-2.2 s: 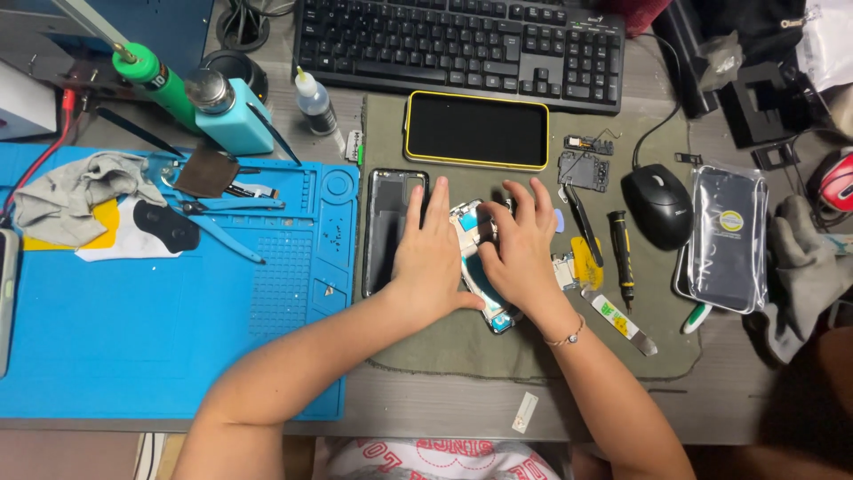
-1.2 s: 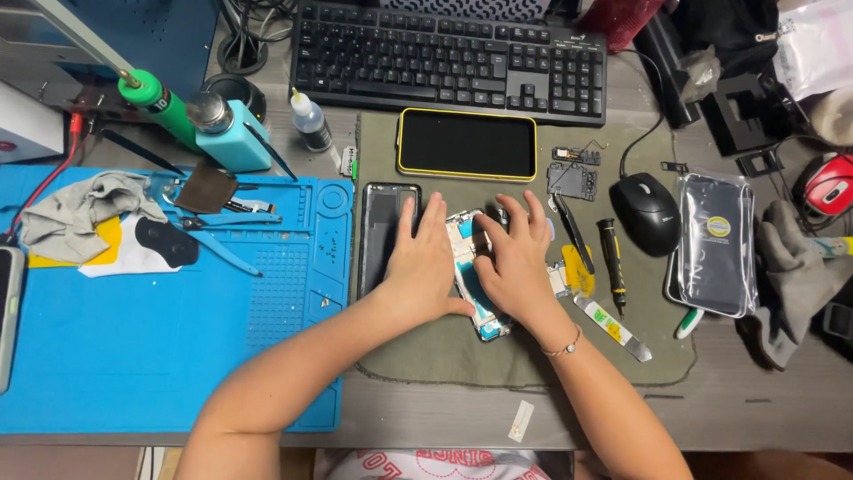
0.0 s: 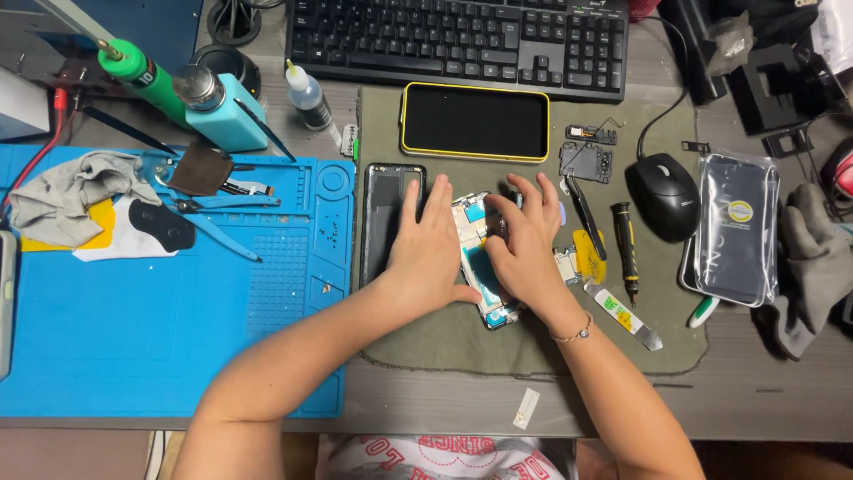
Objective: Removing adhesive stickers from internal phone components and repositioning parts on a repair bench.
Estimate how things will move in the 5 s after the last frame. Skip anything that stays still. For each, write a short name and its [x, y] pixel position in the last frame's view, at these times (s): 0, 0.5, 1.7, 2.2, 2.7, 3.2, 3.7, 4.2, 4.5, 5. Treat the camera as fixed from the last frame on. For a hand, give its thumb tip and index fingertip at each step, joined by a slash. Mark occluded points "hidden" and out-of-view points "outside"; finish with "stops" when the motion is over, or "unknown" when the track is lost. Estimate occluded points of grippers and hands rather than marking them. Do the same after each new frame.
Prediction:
black tweezers: [586, 217] [586, 217] [586, 217] [586, 217] [586, 217] [586, 217] [589, 214] [537, 218] [524, 219] hidden
right hand: [496, 243]/[485, 202] [498, 245]/[486, 203] [494, 246]/[488, 199] [490, 248]/[482, 204] [493, 246]/[488, 203] [519, 228]/[512, 195] [585, 208]/[595, 208] [522, 216]/[518, 194] [517, 219]/[508, 207] [522, 218]/[510, 212]

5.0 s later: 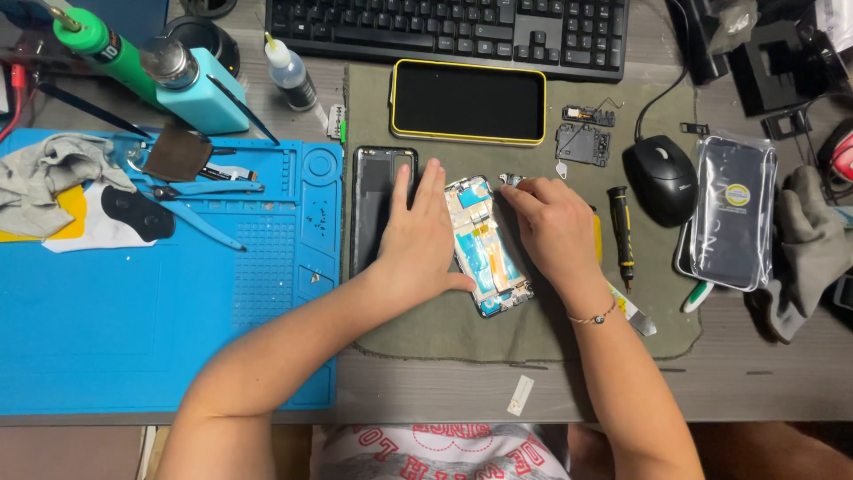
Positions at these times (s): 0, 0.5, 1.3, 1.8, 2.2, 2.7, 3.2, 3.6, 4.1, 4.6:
left hand: [474, 294]/[441, 193] [475, 294]/[441, 194] [476, 295]/[441, 195] [476, 294]/[441, 194] [475, 294]/[440, 195] [476, 294]/[440, 195] [485, 298]/[436, 198] [460, 267]/[443, 191] [465, 249]/[448, 194] [443, 167]/[471, 203]
right hand: [517, 202]/[505, 196] [516, 202]/[503, 196] [517, 202]/[503, 192] [517, 201]/[502, 193] [518, 199]/[503, 193] [514, 199]/[503, 191] [511, 206]/[507, 194] [461, 264]/[508, 223] [458, 267]/[513, 226] [472, 287]/[491, 206]

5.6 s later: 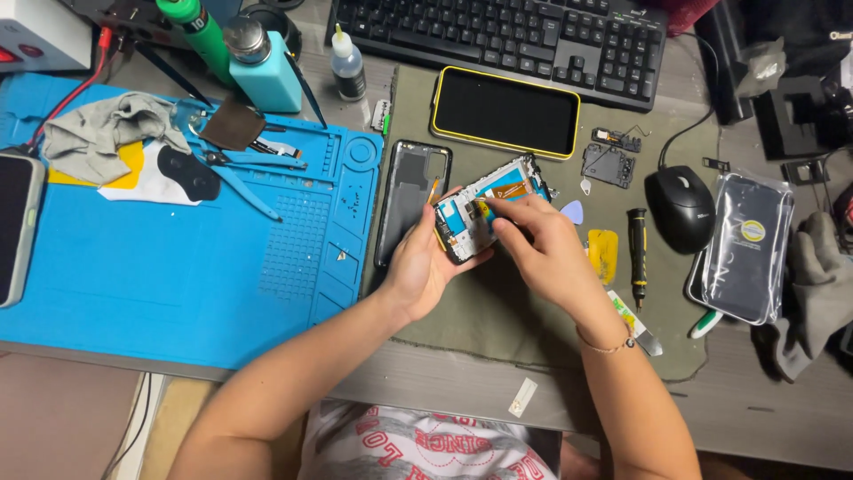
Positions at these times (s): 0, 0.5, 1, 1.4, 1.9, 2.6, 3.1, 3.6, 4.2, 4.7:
black tweezers: [496, 221] [490, 228] [488, 231] [486, 231] stops
left hand: [427, 201]/[464, 190] [435, 210]/[468, 195] [435, 213]/[467, 197] [436, 211]/[469, 198] [435, 207]/[471, 204] stops
right hand: [498, 223]/[487, 202] [486, 230]/[481, 221] [481, 229]/[477, 225] [479, 231]/[475, 227] [478, 229]/[475, 224] [476, 225]/[472, 221] stops

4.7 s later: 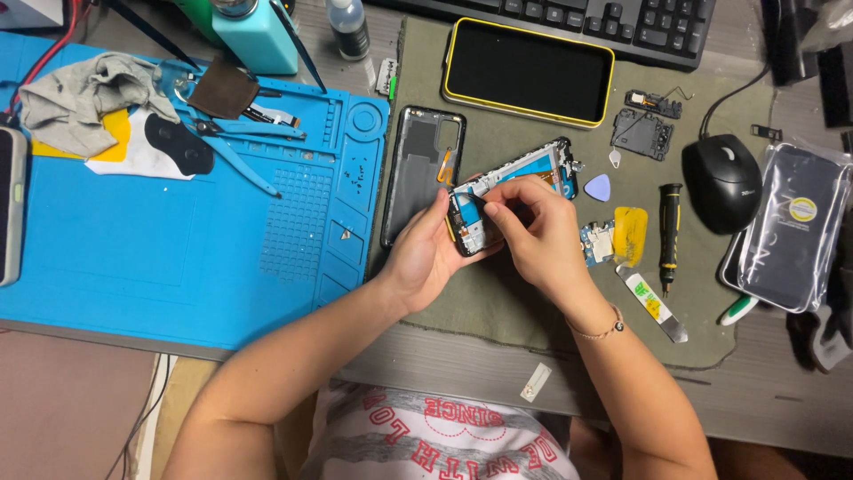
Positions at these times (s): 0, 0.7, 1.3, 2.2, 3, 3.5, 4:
left hand: [447, 182]/[487, 183] [447, 187]/[483, 192] [446, 185]/[482, 195] stops

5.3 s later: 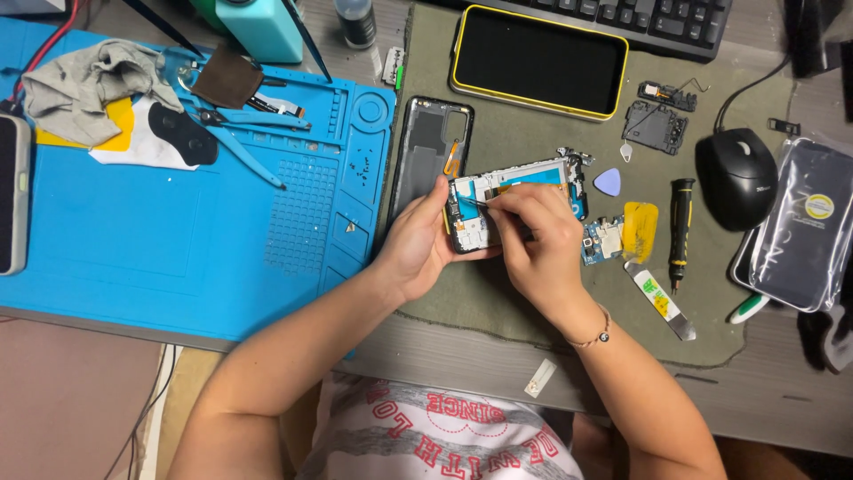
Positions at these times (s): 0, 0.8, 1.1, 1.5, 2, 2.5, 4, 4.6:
left hand: [446, 174]/[482, 185] [441, 170]/[479, 181] [440, 165]/[478, 179] [437, 165]/[477, 176] [433, 163]/[475, 173] [432, 162]/[474, 173] [438, 167]/[471, 172] [450, 186]/[471, 168]

